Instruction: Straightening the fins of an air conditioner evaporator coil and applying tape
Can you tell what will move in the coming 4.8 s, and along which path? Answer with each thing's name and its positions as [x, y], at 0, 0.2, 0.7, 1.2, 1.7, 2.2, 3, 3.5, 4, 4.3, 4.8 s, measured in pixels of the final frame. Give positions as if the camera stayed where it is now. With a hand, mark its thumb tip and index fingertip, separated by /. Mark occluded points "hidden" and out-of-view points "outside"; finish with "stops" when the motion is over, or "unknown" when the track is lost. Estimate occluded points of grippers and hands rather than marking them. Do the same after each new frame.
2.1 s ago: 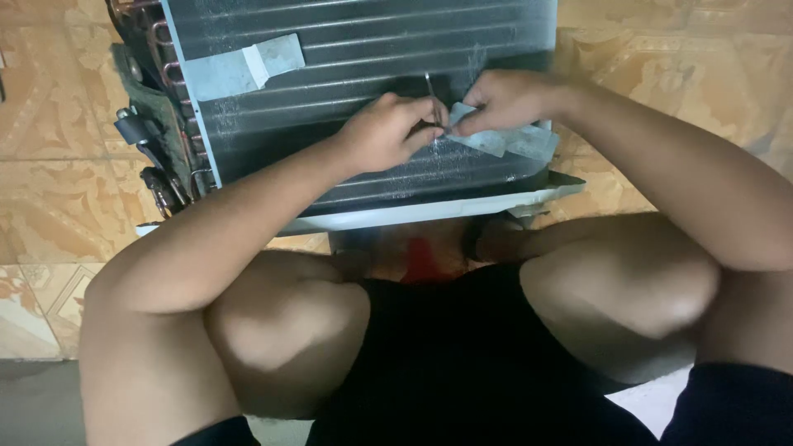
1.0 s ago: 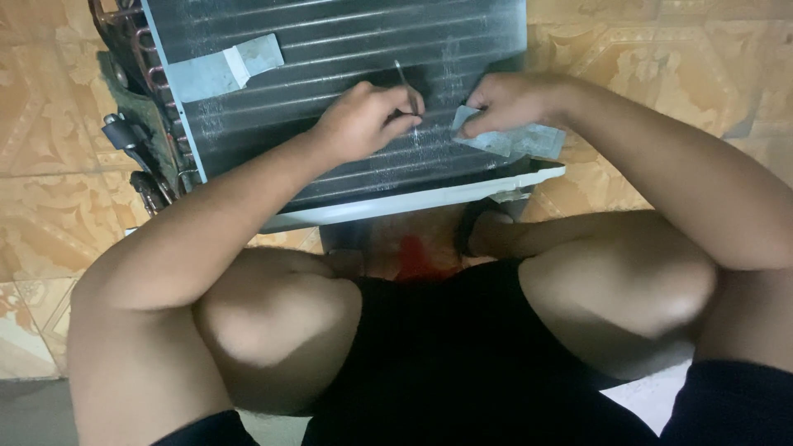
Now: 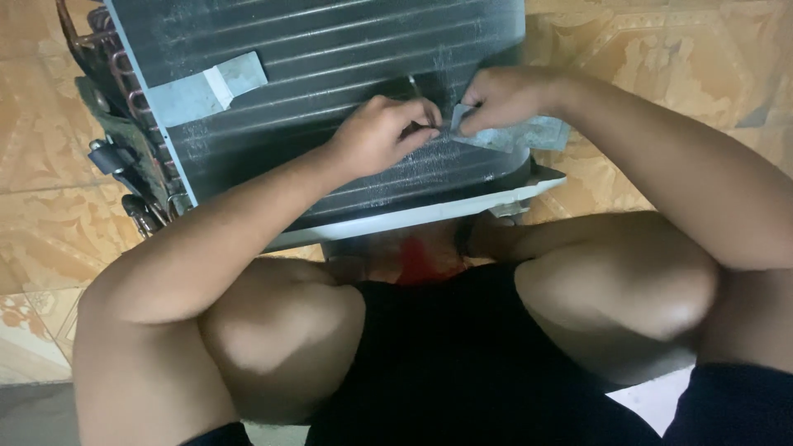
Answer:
metal tweezers: [424, 105] [439, 97] [432, 95] [428, 99] [418, 94] [421, 100] [420, 98] [409, 98] [421, 107] [424, 112] [426, 117]
bent gray metal plate: [511, 131] [509, 131] [503, 136] [499, 142] [498, 144] [499, 141] [497, 140] [501, 144] [511, 146] [526, 151] [501, 139]
right hand: [471, 132]/[489, 135] [463, 132]/[478, 134] [461, 138]/[483, 139] [455, 135]/[487, 128] [458, 138]/[485, 137] [456, 137]/[476, 138] [458, 131]/[478, 137] [461, 137]/[488, 141] [469, 134]/[506, 135] [480, 137]/[519, 141] [464, 139]/[478, 139]

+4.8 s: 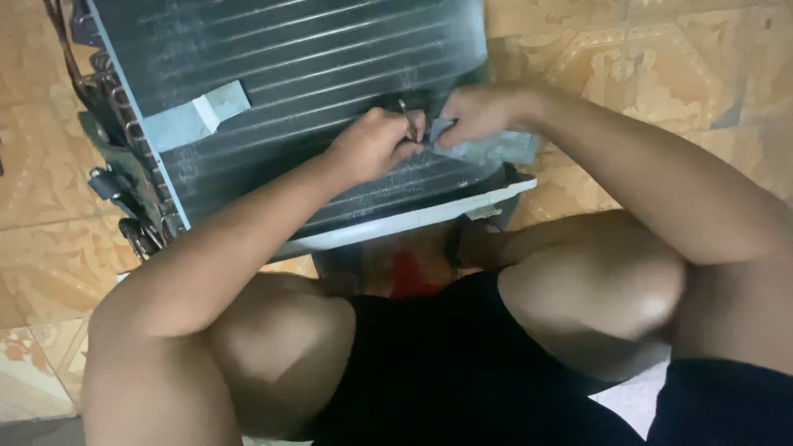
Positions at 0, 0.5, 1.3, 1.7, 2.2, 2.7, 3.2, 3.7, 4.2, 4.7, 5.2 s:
metal tweezers: [410, 126] [422, 126] [417, 118] [396, 109] [405, 92] [402, 101] [408, 94] [413, 102] [404, 104] [378, 90] [389, 108]
bent gray metal plate: [484, 145] [491, 145] [487, 152] [488, 146] [491, 141] [486, 133] [483, 136] [484, 139] [481, 141] [484, 127] [482, 137]
left hand: [417, 151]/[417, 141] [425, 147]/[424, 143] [411, 168]/[412, 158] [406, 148]/[409, 141] [416, 131]/[408, 134] [419, 126]/[423, 123] [419, 122]/[422, 119] [422, 125]/[426, 122] [419, 123]/[424, 125] [400, 112]/[408, 113] [411, 137]/[415, 134]
right hand: [449, 146]/[463, 146] [451, 160]/[473, 152] [451, 155]/[471, 153] [453, 155]/[469, 150] [455, 151]/[469, 150] [444, 139]/[457, 137] [445, 132]/[461, 128] [443, 130]/[461, 126] [436, 133]/[457, 132] [446, 115]/[464, 121] [444, 138]/[474, 135]

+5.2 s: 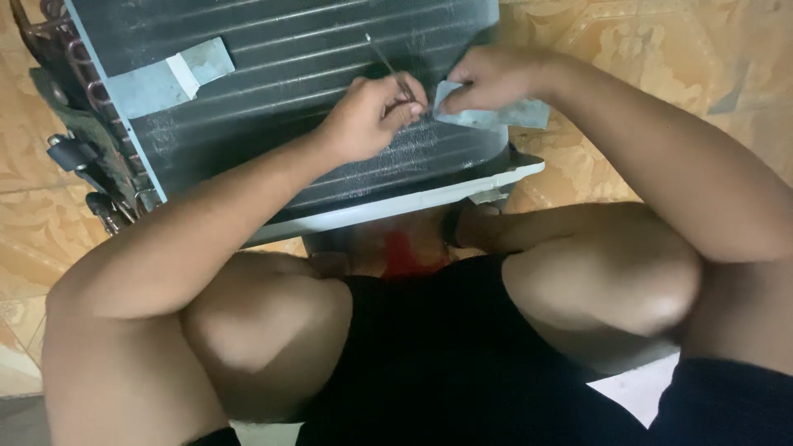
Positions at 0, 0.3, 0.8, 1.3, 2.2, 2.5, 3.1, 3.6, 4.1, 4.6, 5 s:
metal tweezers: [395, 76] [397, 70] [396, 70] [395, 76] [400, 77] [395, 76] [382, 70] [395, 71] [399, 68] [366, 77] [333, 75]
bent gray metal plate: [491, 113] [493, 119] [494, 122] [492, 124] [490, 130] [488, 131] [492, 119] [490, 123] [487, 129] [490, 125] [465, 124]
left hand: [417, 108]/[422, 106] [416, 111]/[420, 107] [416, 108]/[421, 103] [416, 116]/[429, 108] [420, 112]/[427, 105] [417, 113]/[424, 108] [410, 108]/[417, 103] [420, 112]/[425, 105] [418, 108]/[423, 98] [384, 110]/[384, 93] [367, 102]/[371, 95]
right hand: [450, 113]/[481, 110] [454, 122]/[470, 123] [448, 118]/[480, 120] [449, 121]/[477, 122] [444, 120]/[469, 123] [440, 120]/[474, 124] [447, 109]/[469, 110] [448, 116]/[469, 115] [444, 116]/[468, 115] [444, 108]/[465, 116] [425, 115]/[423, 115]

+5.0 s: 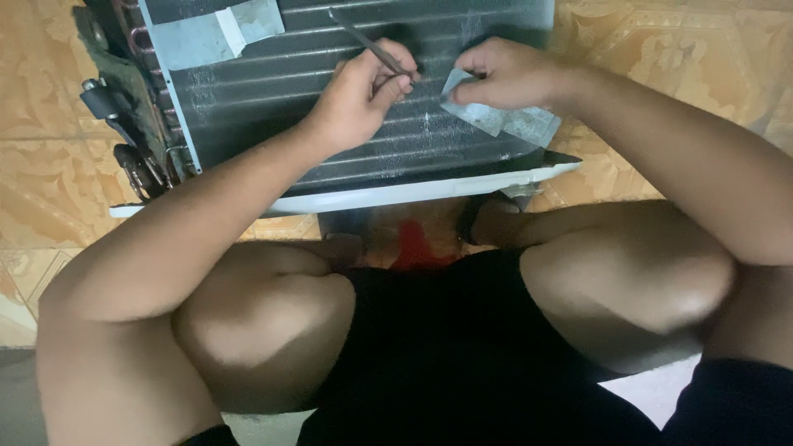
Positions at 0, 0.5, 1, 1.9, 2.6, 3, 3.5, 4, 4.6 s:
metal tweezers: [375, 48] [390, 42] [405, 40] [426, 51] [444, 57] [453, 68] [428, 40] [402, 70] [418, 61]
bent gray metal plate: [499, 114] [498, 110] [503, 112] [517, 111] [511, 116] [513, 116] [522, 105] [498, 114] [491, 116]
left hand: [406, 80]/[411, 72] [418, 74]/[421, 60] [423, 70]/[427, 62] [438, 93]/[445, 80] [450, 93]/[455, 85] [450, 91]/[452, 92] [433, 80]/[437, 74] [412, 104]/[423, 92] [422, 100]/[429, 93]
right hand: [459, 101]/[457, 101] [461, 94]/[465, 98] [467, 95]/[472, 96] [482, 97]/[488, 96] [471, 105]/[488, 111] [476, 99]/[492, 104] [488, 84]/[496, 93] [457, 102]/[467, 101] [445, 109]/[460, 108]

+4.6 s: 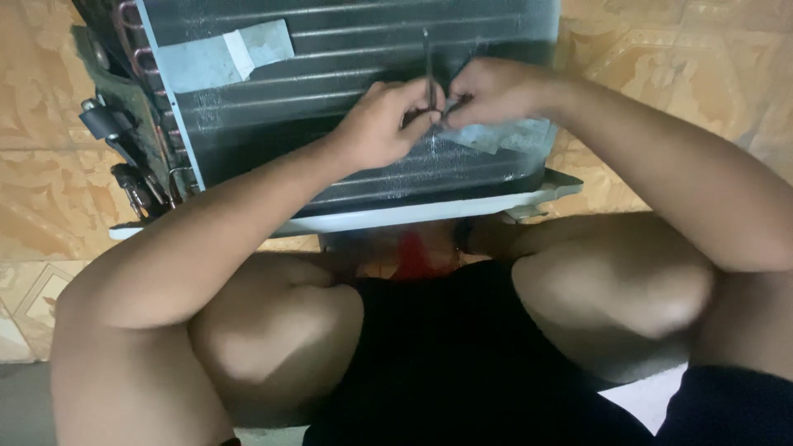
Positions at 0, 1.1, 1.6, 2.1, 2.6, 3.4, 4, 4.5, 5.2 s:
metal tweezers: [430, 81] [425, 97] [461, 86] [443, 79] [387, 114] [371, 131] [427, 122] [409, 161] [409, 132]
bent gray metal plate: [496, 133] [518, 136] [500, 129] [493, 123] [497, 120] [520, 109] [492, 106] [489, 181] [480, 190]
left hand: [432, 119]/[439, 112] [430, 125]/[431, 120] [435, 113]/[426, 120] [431, 98]/[421, 105] [381, 122]/[387, 106] [381, 131]/[391, 119] [423, 140]/[430, 140] [413, 191]/[421, 184] [389, 174]/[403, 158]
right hand: [451, 125]/[466, 124] [485, 126]/[486, 121] [473, 128]/[485, 112] [473, 119]/[495, 120] [476, 120]/[505, 116] [488, 112]/[506, 104] [467, 108]/[480, 100] [454, 181]/[465, 180] [438, 189]/[446, 181]

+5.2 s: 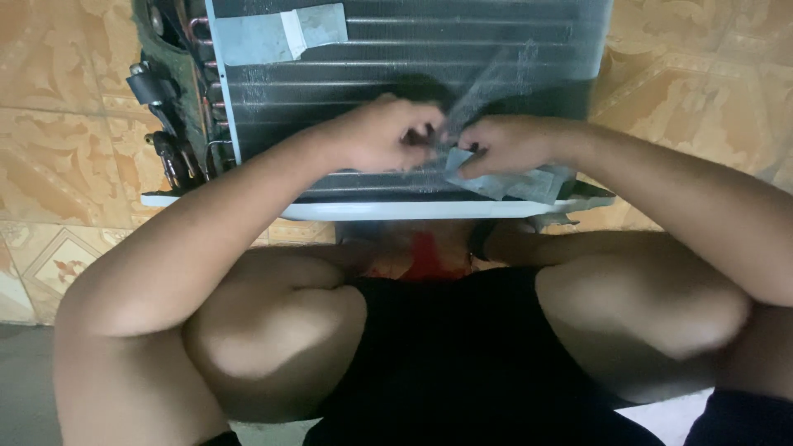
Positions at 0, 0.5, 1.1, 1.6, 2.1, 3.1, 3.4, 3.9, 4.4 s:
metal tweezers: [468, 99] [403, 75] stops
bent gray metal plate: [508, 180] [545, 153] [548, 149] [547, 148] [532, 152] [491, 175] [480, 172] [478, 176] [472, 177]
bent gray metal plate: [281, 35] [281, 35] [281, 35] [282, 31] hidden hidden [369, 189] [379, 190] [383, 186]
left hand: [425, 153]/[439, 138] [380, 43]/[347, 24] [308, 24]/outside [305, 26]/outside [370, 44]/[387, 17] [339, 215]/[340, 211] [366, 190]/[363, 178] [394, 186]/[386, 164] [397, 180]/[389, 162]
right hand: [467, 175]/[474, 168] [508, 149]/[506, 132] [515, 141]/[509, 117] [518, 130]/[511, 110] [506, 149]/[491, 102] [455, 185]/[453, 179] [447, 174]/[449, 169] [439, 169]/[454, 172] [432, 175]/[454, 179]

